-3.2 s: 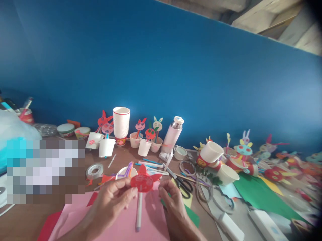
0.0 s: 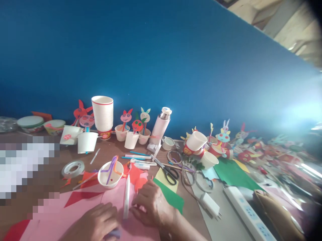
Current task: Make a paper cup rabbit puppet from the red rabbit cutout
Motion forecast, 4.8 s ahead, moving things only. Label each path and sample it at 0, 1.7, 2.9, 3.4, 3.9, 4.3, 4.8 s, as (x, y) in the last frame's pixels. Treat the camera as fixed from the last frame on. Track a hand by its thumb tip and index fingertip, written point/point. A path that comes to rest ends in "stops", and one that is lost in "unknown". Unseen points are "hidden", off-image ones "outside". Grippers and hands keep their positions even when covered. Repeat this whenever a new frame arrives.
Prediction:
clear tape roll: (73, 169) (72, 170) (114, 225) (115, 218) (116, 213) (116, 219) (115, 219)
right hand: (133, 205)/(135, 207) (149, 183)/(147, 188) (126, 221)/(124, 211) (129, 205)/(125, 213) (131, 202)/(125, 211) (127, 212)/(123, 212) (129, 213)/(126, 217)

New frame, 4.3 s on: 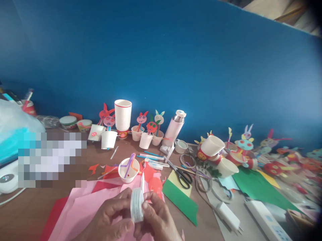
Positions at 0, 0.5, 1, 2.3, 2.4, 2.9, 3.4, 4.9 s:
left hand: (135, 222)/(145, 221) (133, 220)/(139, 220) (128, 216)/(136, 215) (126, 212)/(132, 208) (127, 213)/(132, 207) (127, 212)/(135, 208) (127, 209)/(132, 212) (128, 207)/(136, 208)
right hand: (145, 203)/(140, 204) (146, 205)/(143, 208) (145, 214)/(144, 215) (147, 211)/(146, 216) (147, 207)/(147, 211) (148, 209)/(146, 216) (149, 212)/(147, 217) (144, 210)/(145, 212)

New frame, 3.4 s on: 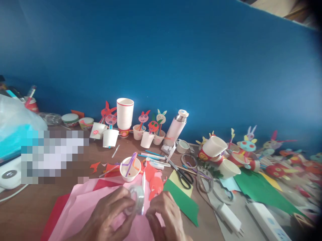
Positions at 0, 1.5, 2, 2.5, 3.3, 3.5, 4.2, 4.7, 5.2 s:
clear tape roll: (137, 200) (136, 200) (137, 200) (136, 200) (139, 215) (136, 220) (135, 222) hidden hidden
left hand: (129, 208)/(134, 211) (130, 206)/(138, 208) (131, 208)/(137, 211) (134, 204)/(135, 209) (135, 223)/(134, 218) (135, 224)/(137, 209) (140, 223)/(139, 218) (139, 213)/(140, 217) (142, 211)/(140, 220)
right hand: (152, 212)/(149, 217) (147, 210)/(147, 211) (146, 209)/(147, 216) (145, 214)/(143, 221) (151, 208)/(149, 212) (149, 210)/(146, 215) (149, 209)/(146, 212) (149, 209)/(144, 213) (149, 207)/(147, 206)

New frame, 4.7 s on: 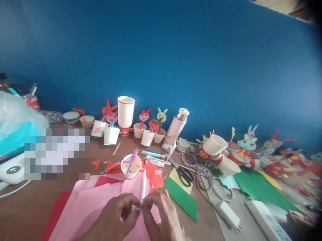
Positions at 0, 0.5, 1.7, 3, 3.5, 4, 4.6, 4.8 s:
black-handled scissors: (182, 172) (182, 172) (179, 171) (191, 171) (171, 206) (165, 213) (160, 215) (160, 215)
left hand: (139, 208)/(140, 212) (142, 207)/(140, 215) (136, 204)/(138, 214) (137, 198)/(136, 210) (133, 189)/(133, 202) unknown
right hand: (149, 204)/(145, 208) (149, 203)/(147, 201) (183, 170)/(180, 172) (197, 180)/(192, 170) (188, 222)/(170, 209) (183, 226)/(164, 220) (175, 230)/(165, 227) (172, 235)/(166, 228)

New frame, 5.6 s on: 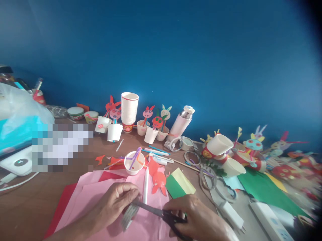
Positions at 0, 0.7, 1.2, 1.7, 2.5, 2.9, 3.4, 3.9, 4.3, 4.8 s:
red paper rabbit cutout: (159, 181) (159, 181) (159, 181) (159, 181) (159, 181) (159, 181) (159, 181) (159, 181) (159, 181) (166, 184)
clear tape roll: (130, 215) (129, 216) (129, 216) (130, 214) (131, 212) (130, 211) hidden hidden hidden (105, 172)
black-handled scissors: (164, 214) (168, 216) (194, 186) (191, 183) (208, 190) stops
small piece of clear tape: hidden hidden hidden (139, 194) (140, 187) (139, 188) (159, 165) (164, 165) (168, 162) (172, 162)
left hand: (141, 189)/(136, 208) (142, 189)/(138, 204) (140, 189)/(140, 203) (139, 185)/(141, 194) (142, 191)/(145, 199) (143, 192)/(141, 202) (126, 171)/(127, 170) (113, 160)/(119, 156) (124, 176)/(127, 182) (153, 187)/(160, 186)
right hand: (174, 229)/(166, 221) (189, 231)/(170, 218) (204, 195)/(194, 184) (189, 182)/(184, 184) (142, 187)/(140, 188) (142, 187)/(142, 192) (163, 166)/(162, 172) (166, 164)/(165, 169) (169, 160)/(169, 165) (172, 160)/(172, 164)

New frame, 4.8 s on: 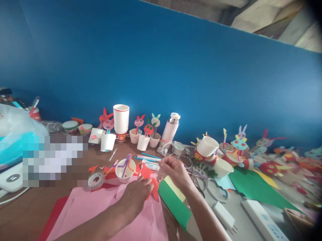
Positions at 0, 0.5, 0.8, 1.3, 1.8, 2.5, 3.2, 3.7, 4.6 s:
red paper rabbit cutout: (154, 187) (154, 188) (154, 189) (154, 194) (154, 195) (152, 198) (147, 177) (142, 156) (144, 146)
small piece of clear tape: (159, 165) (157, 166) (157, 166) (158, 166) (156, 166) (156, 166) (165, 162) (159, 164) hidden
left hand: (144, 193)/(152, 192) (142, 195)/(153, 190) (146, 195)/(154, 192) (144, 200)/(152, 197) (148, 198)/(154, 196) (148, 196)/(151, 191) (144, 174)/(146, 178) (138, 167)/(142, 168) (128, 155)/(129, 154)
right hand: (159, 163)/(160, 168) (157, 165)/(161, 170) (157, 164)/(160, 169) (158, 164)/(160, 169) (157, 165)/(159, 169) (156, 165)/(158, 169) (169, 159)/(169, 164) (165, 161)/(165, 166) (152, 151)/(151, 157)

